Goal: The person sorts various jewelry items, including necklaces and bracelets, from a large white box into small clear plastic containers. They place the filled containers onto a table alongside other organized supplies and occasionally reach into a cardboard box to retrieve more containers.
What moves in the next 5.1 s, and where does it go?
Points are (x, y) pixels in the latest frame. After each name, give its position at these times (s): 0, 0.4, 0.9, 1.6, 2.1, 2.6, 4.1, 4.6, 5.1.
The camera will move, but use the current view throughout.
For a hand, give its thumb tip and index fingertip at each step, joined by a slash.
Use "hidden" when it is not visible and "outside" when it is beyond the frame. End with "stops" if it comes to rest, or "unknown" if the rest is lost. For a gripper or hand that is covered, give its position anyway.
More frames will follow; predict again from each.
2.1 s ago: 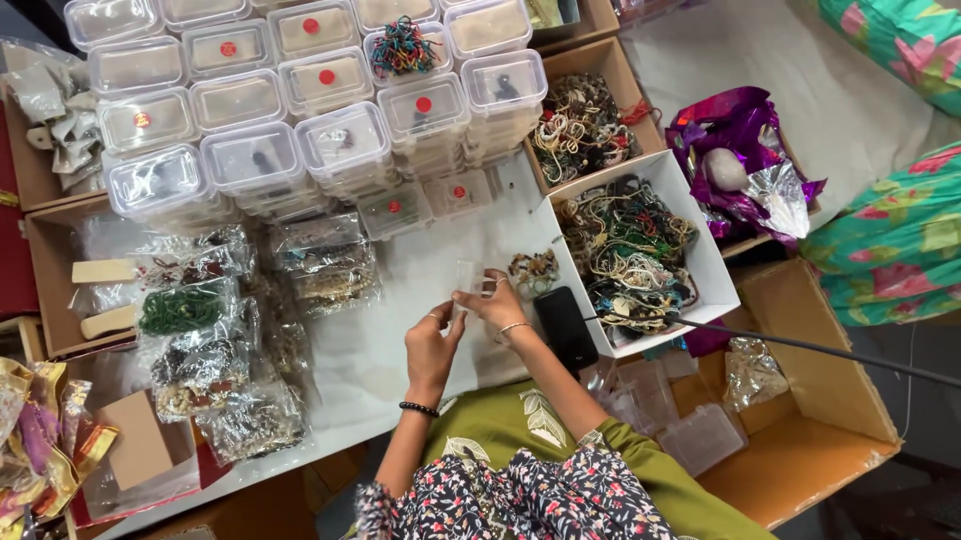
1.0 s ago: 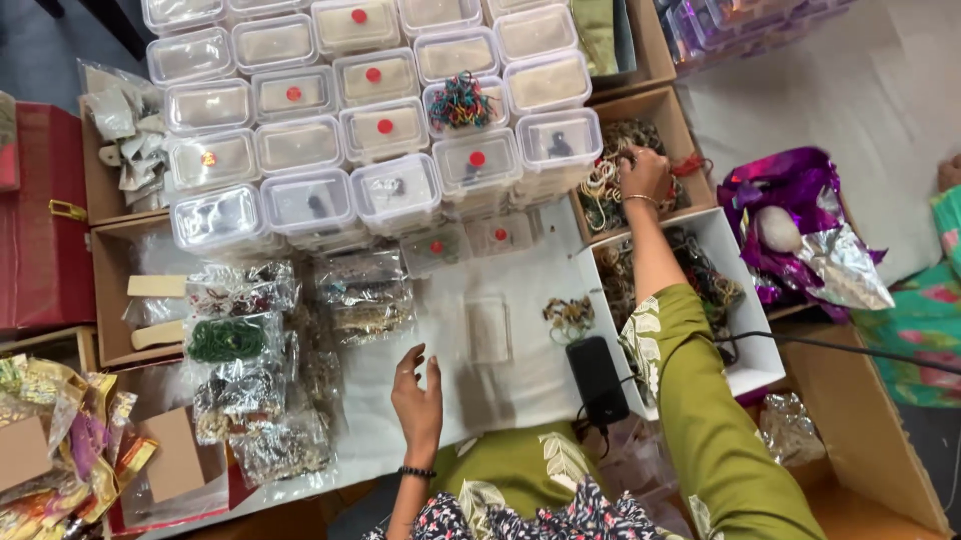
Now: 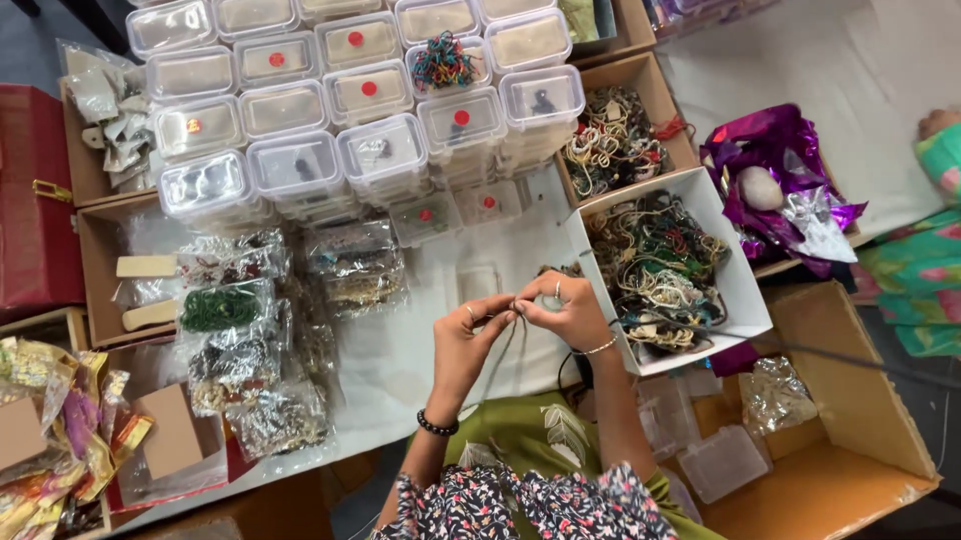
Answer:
dark brown cord necklace: (515, 309) (481, 302) (477, 315) (463, 318) (461, 322) (471, 321) (462, 331) (489, 321) (482, 269)
left hand: (508, 313)/(505, 295) (479, 318)/(479, 302) (467, 325)/(467, 312) (450, 325)/(452, 317) (448, 327)/(448, 318) (458, 333)/(462, 327) (447, 333)/(449, 326) (474, 326)/(479, 320) (473, 278)/(470, 277)
right hand: (523, 306)/(522, 298) (493, 307)/(492, 298) (479, 320)/(486, 308) (460, 309)/(454, 299) (469, 310)/(460, 302) (471, 289)/(465, 278) (467, 322)/(466, 312) (496, 312)/(489, 308) (493, 266)/(487, 262)

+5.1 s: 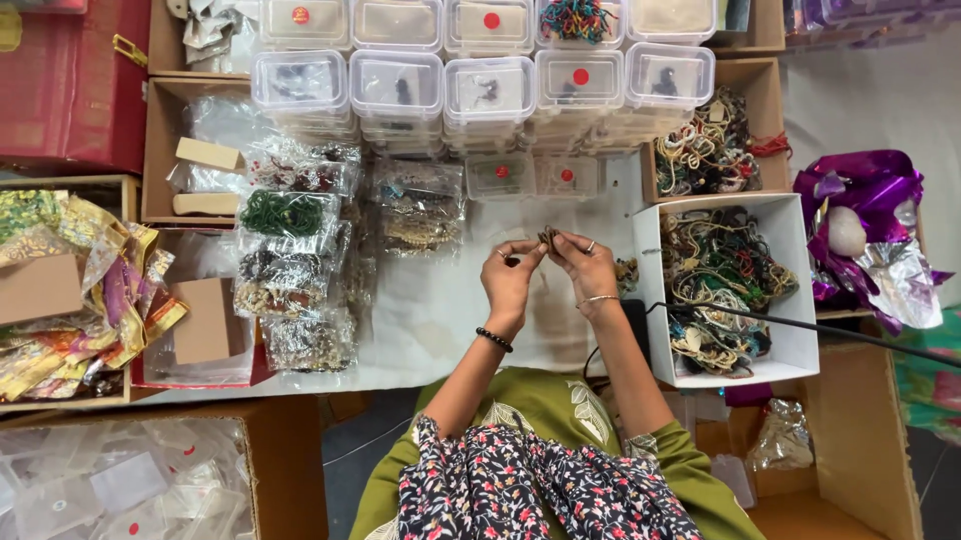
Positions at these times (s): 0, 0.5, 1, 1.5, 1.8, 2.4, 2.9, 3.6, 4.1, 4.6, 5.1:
small clear plastic container: (521, 249) (521, 249) (503, 266) (502, 260) (502, 254) (505, 255) (516, 249) stops
dark brown cord necklace: (545, 240) (532, 236) (506, 239) (506, 233) (503, 230) (504, 232) (514, 231) stops
left hand: (540, 247)/(535, 245) (534, 261)/(504, 237) (504, 271)/(477, 248) (489, 263)/(476, 240) (487, 263)/(473, 240) (484, 263)/(470, 238) (473, 260)/(450, 239) (413, 268)/(416, 257) (416, 264)/(419, 256) (413, 270)/(417, 261) (407, 269)/(410, 260)
right hand: (560, 240)/(553, 234) (541, 232)/(539, 226) (507, 240)/(503, 234) (505, 233)/(507, 225) (506, 227)/(507, 221) (506, 242)/(507, 229) (651, 191)/(644, 193) (709, 91)/(720, 101) (701, 99)/(706, 102) (695, 93)/(704, 102) (699, 86)/(706, 100)

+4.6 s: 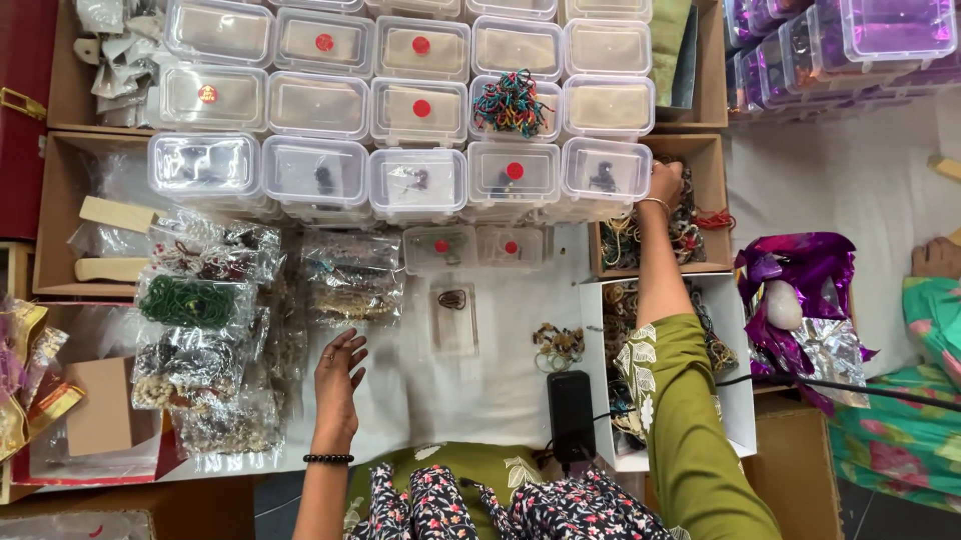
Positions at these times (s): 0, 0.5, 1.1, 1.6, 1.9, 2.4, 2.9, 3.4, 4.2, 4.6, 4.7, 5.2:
golden cord necklace: hidden hidden hidden (672, 195) (684, 227) (714, 227) (711, 264) (440, 293) (424, 301) (432, 315) (429, 317) (443, 329)
left hand: (347, 345)/(353, 331) (339, 344)/(345, 330) (338, 347)/(344, 334) (370, 329)/(372, 313) (600, 286)/(607, 272) (713, 221)/(717, 216) (703, 271)/(714, 248) (430, 302)/(430, 277) (417, 315)/(411, 291) (421, 313)/(422, 295) (422, 312)/(423, 296) (433, 320)/(435, 301)
right hand: (646, 160)/(656, 167) (649, 156)/(657, 167) (647, 157)/(651, 160) (690, 187)/(680, 189) (685, 217)/(679, 216) (722, 227)/(723, 219) (707, 279)/(730, 233) (502, 316)/(491, 305) (436, 324)/(429, 311) (459, 334)/(461, 318) (463, 343)/(461, 319) (464, 334)/(465, 320)

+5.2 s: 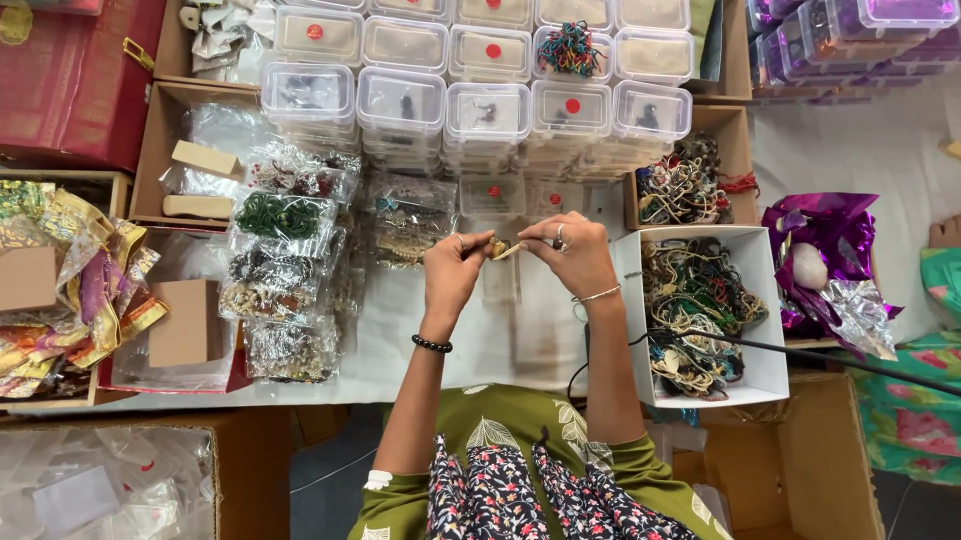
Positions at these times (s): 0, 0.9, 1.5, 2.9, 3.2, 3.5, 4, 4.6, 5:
golden cord necklace: (499, 247) (508, 241) (479, 229) (523, 263) (490, 249) (496, 250) (515, 288) (544, 265) (555, 282)
left hand: (487, 245)/(489, 228) (500, 243)/(501, 229) (470, 230)/(467, 219) (507, 260)/(512, 239) (497, 259)/(471, 243) (499, 251)/(475, 250) (510, 287)/(495, 276) (542, 268)/(522, 273) (558, 284)/(545, 294)
right hand: (522, 245)/(522, 232) (512, 241)/(506, 237) (490, 257)/(479, 268) (543, 227)/(541, 250) (500, 268)/(494, 260) (502, 276)/(502, 278) (531, 276)/(530, 267) (567, 278)/(559, 261) (565, 289)/(565, 276)

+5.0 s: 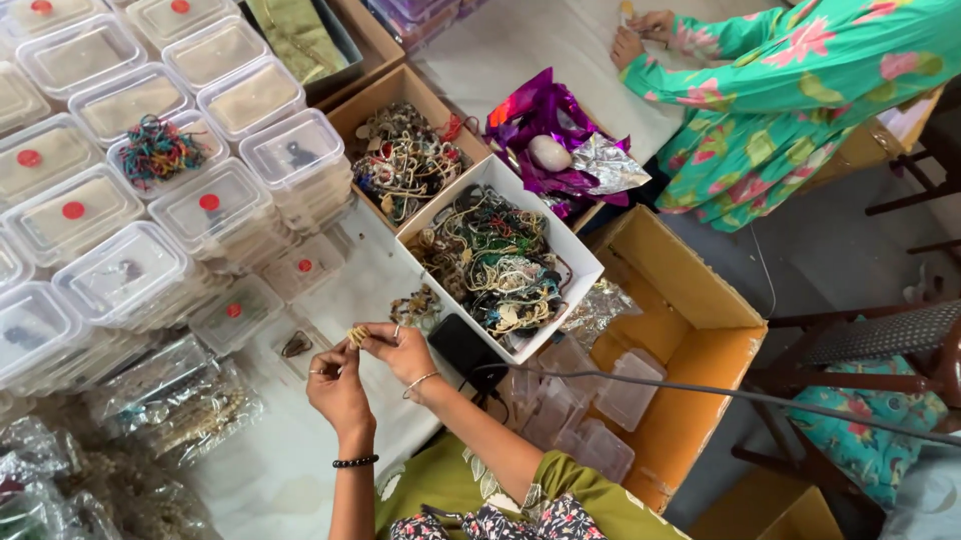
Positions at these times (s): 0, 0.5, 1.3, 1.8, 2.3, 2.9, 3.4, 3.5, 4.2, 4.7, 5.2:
golden cord necklace: (357, 336) (383, 321) (329, 360) (316, 357) stops
tangled bunch of cord necklaces: (404, 159) (404, 159) (404, 159) (404, 159) (404, 159) (404, 159) (404, 159) (404, 159) (404, 166) (397, 159) (419, 120)
left hand: (349, 346)/(344, 365) (320, 385)/(259, 391) (313, 388)/(275, 380) (309, 386)/(270, 380) (277, 407)/(257, 398) (273, 410)/(270, 401) (275, 431)/(273, 421) (278, 427)/(274, 418) (304, 428)/(303, 419) (273, 412)/(274, 402) (246, 442)/(247, 432)
right hand: (362, 340)/(357, 327) (382, 326)/(383, 316) (327, 367)/(322, 364) (327, 350)/(322, 338) (418, 174)/(416, 168) (379, 168)/(371, 152) (449, 170)/(438, 171) (443, 175)/(429, 168) (404, 217)/(366, 184) (396, 174)/(384, 139) (437, 98)/(431, 96)

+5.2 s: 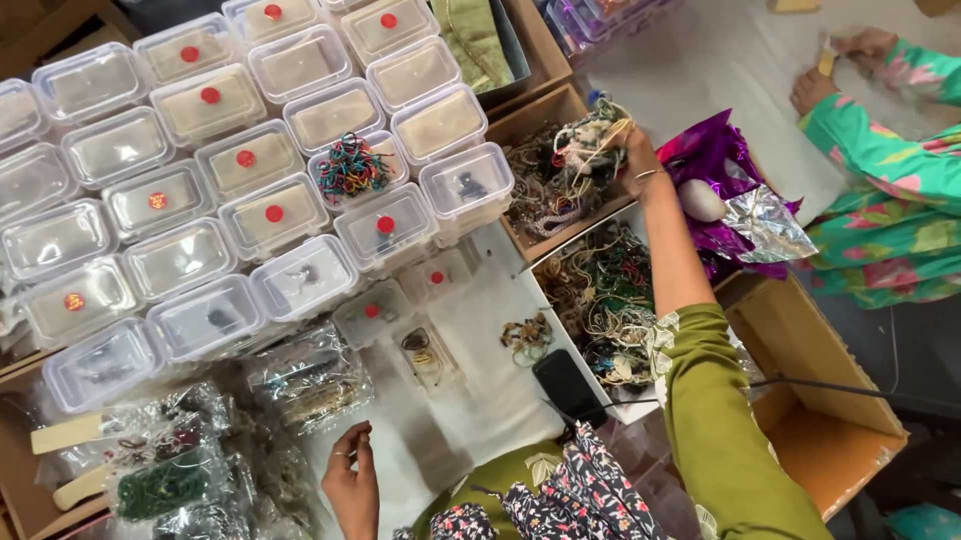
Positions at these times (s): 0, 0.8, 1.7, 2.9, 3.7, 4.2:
tangled bunch of cord necklaces: (586, 150) (592, 142) (568, 183) stops
cream cord necklace with gold pendant: hidden hidden hidden (531, 337) (420, 391) (420, 395)
left hand: (362, 437)/(363, 425) (360, 437)/(359, 424) (382, 447)/(382, 434) (521, 394)/(491, 338) (406, 402)/(405, 379) (402, 395)/(414, 386)
right hand: (614, 132)/(607, 127) (628, 119)/(618, 114) (586, 155)/(602, 162) (576, 316)/(569, 324) (442, 385)/(436, 370) (439, 407)/(432, 410)

